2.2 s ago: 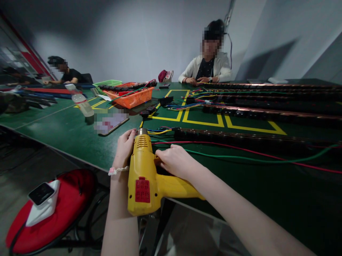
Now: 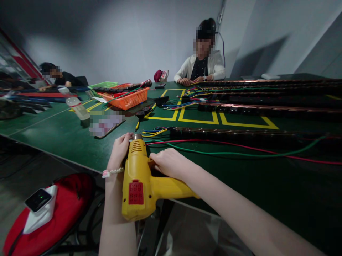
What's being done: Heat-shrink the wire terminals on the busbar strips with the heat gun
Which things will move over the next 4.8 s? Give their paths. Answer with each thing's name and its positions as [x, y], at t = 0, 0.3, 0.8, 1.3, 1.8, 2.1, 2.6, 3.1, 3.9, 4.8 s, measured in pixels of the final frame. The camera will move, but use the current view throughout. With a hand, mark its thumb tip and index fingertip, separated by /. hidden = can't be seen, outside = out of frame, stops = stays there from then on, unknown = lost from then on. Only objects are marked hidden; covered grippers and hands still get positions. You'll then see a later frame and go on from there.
yellow heat gun: [141, 183] [156, 186] [173, 194] [187, 196] [174, 180] [162, 180] [139, 183] [142, 183] [174, 195] [195, 183]
right hand: [154, 165]/[154, 162] [167, 168]/[168, 166] [183, 171]/[182, 171] [194, 172]/[192, 173] [182, 163]/[180, 163] [171, 162]/[171, 160] [150, 164]/[151, 160] [154, 165]/[155, 161] [183, 171]/[182, 169] [200, 163]/[198, 162]

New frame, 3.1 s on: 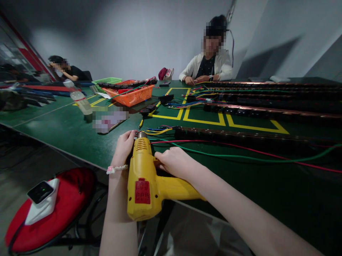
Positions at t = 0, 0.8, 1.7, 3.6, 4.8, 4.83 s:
yellow heat gun: [146, 182] [179, 196] [200, 185] hidden [169, 165] [168, 164]
yellow and blue busbar lead wires: [153, 132] [154, 132] [154, 134] [158, 131] [157, 125] [157, 125]
left hand: [136, 130]/[140, 133] [138, 132]/[139, 134] [136, 135]/[139, 135] [146, 124]/[145, 129] [145, 112]/[149, 122] [145, 112]/[149, 122]
right hand: [158, 164]/[159, 160] [188, 172]/[187, 170] [206, 165]/[204, 164] unknown

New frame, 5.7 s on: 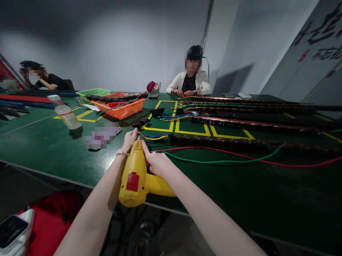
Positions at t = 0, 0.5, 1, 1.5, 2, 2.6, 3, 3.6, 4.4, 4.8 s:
yellow heat gun: [137, 176] [159, 178] [175, 175] [156, 179] [139, 177] [143, 178] [163, 175] [168, 176] [136, 177] [136, 178]
right hand: [152, 164]/[143, 140] [174, 165]/[164, 140] [184, 163]/[178, 139] [170, 166]/[159, 141] [155, 164]/[145, 140] [159, 165]/[149, 142] [176, 164]/[168, 140] [180, 164]/[172, 140] [152, 165]/[142, 140] [153, 165]/[143, 141]

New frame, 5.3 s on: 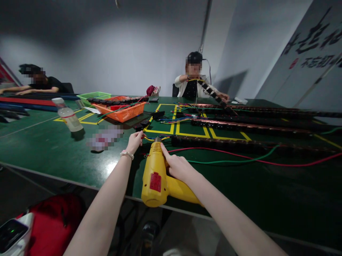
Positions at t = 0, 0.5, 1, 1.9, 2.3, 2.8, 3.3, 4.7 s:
yellow heat gun: [157, 178] [172, 173] [160, 179] [142, 177] [155, 178] [176, 173] [176, 174] [145, 178]
right hand: [172, 167]/[162, 142] [184, 163]/[178, 140] [173, 167]/[164, 143] [157, 163]/[155, 158] [166, 164]/[164, 163] [183, 162]/[182, 162] [184, 162]/[181, 161] [157, 166]/[155, 163]

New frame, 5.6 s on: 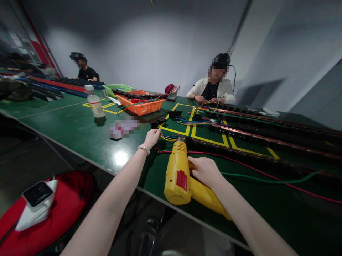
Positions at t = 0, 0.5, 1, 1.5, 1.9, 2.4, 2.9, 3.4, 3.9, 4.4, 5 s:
yellow heat gun: [181, 176] [187, 176] [169, 178] [155, 176] [154, 176] [168, 178] [183, 176] [187, 177] [166, 180] [159, 181] [160, 178]
left hand: [161, 129]/[162, 137] [160, 130]/[162, 136] [160, 127]/[163, 135] [157, 124]/[162, 136] [159, 125]/[161, 137] [159, 127]/[160, 137] [159, 129]/[156, 138] [159, 128]/[157, 137] [159, 128]/[157, 137] [163, 136]/[159, 139] [160, 139]/[163, 139]
right hand: [192, 168]/[189, 165] [199, 167]/[196, 165] [182, 166]/[180, 165] [168, 164]/[167, 162] [168, 165]/[167, 162] [182, 168]/[179, 165] [194, 168]/[192, 164] [199, 168]/[195, 166] [179, 168]/[177, 165] [172, 169]/[171, 166] [173, 166]/[172, 162]

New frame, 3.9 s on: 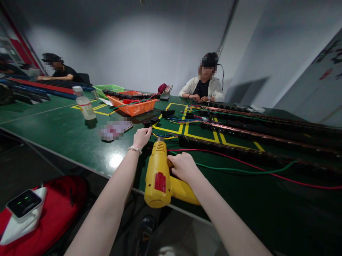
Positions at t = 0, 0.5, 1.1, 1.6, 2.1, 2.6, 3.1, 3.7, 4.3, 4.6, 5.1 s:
yellow heat gun: [160, 178] [153, 180] [154, 177] [156, 173] [159, 168] [160, 169] [160, 169] [174, 171] [176, 172] [176, 172] [154, 169]
left hand: [152, 128]/[151, 137] [156, 135]/[153, 139] [154, 139]/[156, 138] [157, 134]/[157, 135] [155, 132]/[156, 136] stops
right hand: [172, 165]/[170, 163] [165, 167]/[164, 164] [167, 164]/[165, 160] [169, 162]/[168, 159] [171, 161]/[170, 158] [171, 162]/[171, 159] [171, 162]/[171, 158] [183, 163]/[181, 160] [185, 164]/[186, 165] [184, 164]/[185, 164] [166, 162]/[168, 161]

